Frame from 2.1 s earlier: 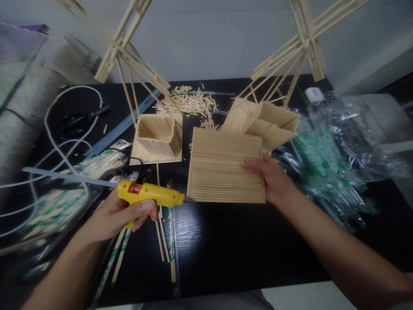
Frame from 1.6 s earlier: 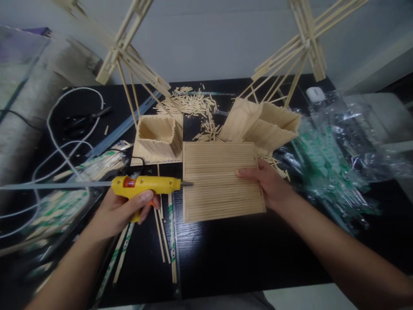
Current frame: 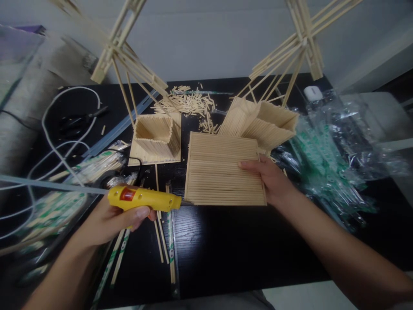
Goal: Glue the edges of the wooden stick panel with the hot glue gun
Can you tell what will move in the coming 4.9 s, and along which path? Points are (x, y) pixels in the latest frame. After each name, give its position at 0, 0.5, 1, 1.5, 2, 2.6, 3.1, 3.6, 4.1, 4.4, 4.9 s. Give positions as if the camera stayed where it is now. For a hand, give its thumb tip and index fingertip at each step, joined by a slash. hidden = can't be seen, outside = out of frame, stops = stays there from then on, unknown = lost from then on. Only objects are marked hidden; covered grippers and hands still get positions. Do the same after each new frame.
yellow hot glue gun: (143, 200) (146, 196) (140, 189) (131, 184) (124, 180) (128, 182) (119, 181) (126, 181) (130, 183) (134, 183) (139, 185)
flat wooden stick panel: (225, 170) (223, 173) (220, 187) (217, 194) (215, 196) (216, 190) (217, 181) (216, 183) (217, 180) (218, 178) (221, 174)
left hand: (150, 207)/(154, 215) (152, 201)/(155, 214) (148, 195)/(153, 207) (142, 189)/(148, 196) (136, 183)/(144, 191) (139, 185)/(146, 192) (134, 183)/(140, 188) (139, 182)/(139, 189) (140, 185)/(139, 195) (144, 187)/(143, 200) (150, 188)/(145, 203)
right hand: (234, 164)/(235, 156) (233, 167)/(233, 158) (231, 178)/(231, 170) (228, 186)/(229, 176) (227, 190)/(229, 178) (227, 185)/(230, 172) (225, 179)/(227, 170) (222, 185)/(225, 173) (223, 181)/(227, 169) (225, 180)/(229, 168) (228, 173)/(231, 162)

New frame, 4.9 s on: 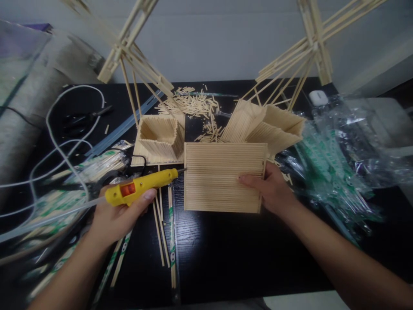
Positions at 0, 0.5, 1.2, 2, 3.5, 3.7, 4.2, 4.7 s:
yellow hot glue gun: (141, 186) (146, 188) (149, 188) (152, 191) (152, 193) (151, 192) (148, 190) (143, 187)
flat wooden stick panel: (225, 177) (228, 171) (229, 169) (234, 160) (230, 169) (228, 174) (224, 185) (223, 191)
left hand: (152, 189)/(147, 205) (158, 191)/(150, 206) (160, 192)/(152, 205) (162, 195)/(150, 210) (156, 197)/(159, 212) (155, 196)/(158, 211) (154, 195)/(158, 207) (150, 192)/(155, 205)
right hand: (232, 176)/(235, 166) (235, 170)/(241, 161) (236, 168)/(243, 160) (242, 162)/(250, 153) (241, 165)/(242, 159) (240, 168)/(240, 161) (237, 178)/(238, 170) (235, 183)/(236, 175)

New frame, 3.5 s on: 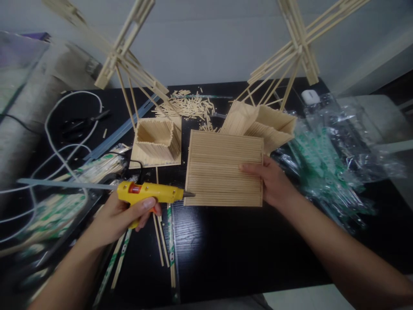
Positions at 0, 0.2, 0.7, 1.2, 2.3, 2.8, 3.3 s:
yellow hot glue gun: (150, 194) (149, 193) (146, 191) (141, 189) (129, 182) (126, 185) (130, 187)
flat wooden stick panel: (225, 169) (224, 173) (220, 184) (219, 190) (216, 204) (217, 201) (218, 199)
left hand: (153, 198)/(157, 213) (153, 197)/(157, 212) (152, 195)/(156, 208) (147, 193)/(154, 206) (140, 185)/(147, 193) (138, 188)/(146, 193) (144, 190)/(149, 194)
right hand: (236, 164)/(237, 158) (234, 167)/(235, 160) (232, 177)/(234, 169) (230, 182)/(231, 174) (230, 195)/(228, 183) (229, 193)/(227, 181) (228, 191)/(228, 180)

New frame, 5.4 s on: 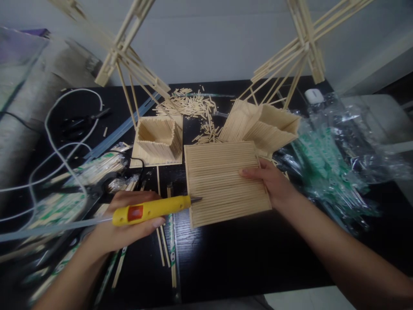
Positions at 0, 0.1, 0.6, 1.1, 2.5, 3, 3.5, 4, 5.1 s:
yellow hot glue gun: hidden (152, 211) (151, 217) (151, 219) (138, 193) (125, 181) (130, 182) (133, 183) (148, 189)
flat wooden stick panel: (226, 183) (226, 181) (228, 176) (228, 174) (222, 186) (218, 192) (218, 185) (218, 185) (225, 173)
right hand: (236, 173)/(236, 163) (236, 172)/(237, 163) (237, 170)/(238, 160) (237, 169)/(239, 161) (233, 178)/(236, 174) (227, 188)/(228, 178) (222, 189)/(226, 176) (222, 190)/(226, 174) (232, 170)/(235, 162)

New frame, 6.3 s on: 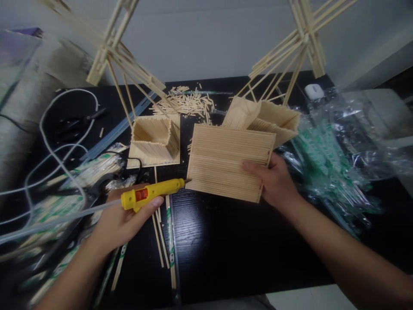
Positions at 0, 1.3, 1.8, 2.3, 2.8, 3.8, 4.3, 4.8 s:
left hand: (161, 196)/(157, 204) (154, 201)/(157, 214) (151, 200)/(157, 216) (153, 200)/(159, 214) (155, 198)/(160, 213) (154, 196)/(159, 213) (154, 198)/(158, 215) (153, 195)/(158, 211)

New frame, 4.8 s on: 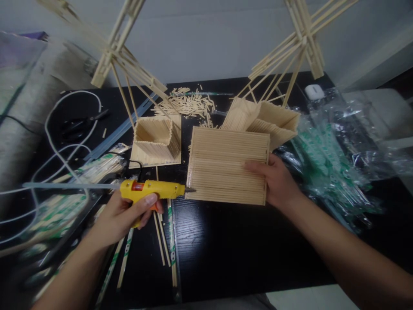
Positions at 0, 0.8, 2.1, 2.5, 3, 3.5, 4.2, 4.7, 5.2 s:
yellow hot glue gun: (152, 191) (146, 186) (130, 180) (129, 179) (130, 180) (130, 181) (138, 185) (146, 192) (152, 200)
flat wooden stick panel: (228, 165) (221, 179) (215, 197) (215, 197) (216, 196) (217, 196) (219, 192) (224, 180) (227, 170)
left hand: (155, 194)/(159, 210) (150, 189)/(157, 203) (138, 182)/(149, 194) (138, 182)/(150, 194) (140, 182)/(150, 195) (141, 184)/(151, 195) (148, 191)/(155, 200) (154, 199)/(160, 210) (157, 206)/(161, 218)
right hand: (238, 161)/(241, 157) (231, 174)/(233, 165) (227, 191)/(225, 177) (226, 191)/(224, 178) (226, 189)/(227, 179) (228, 187)/(228, 178) (230, 181)/(230, 175) (233, 173)/(236, 163) (236, 164)/(240, 158)

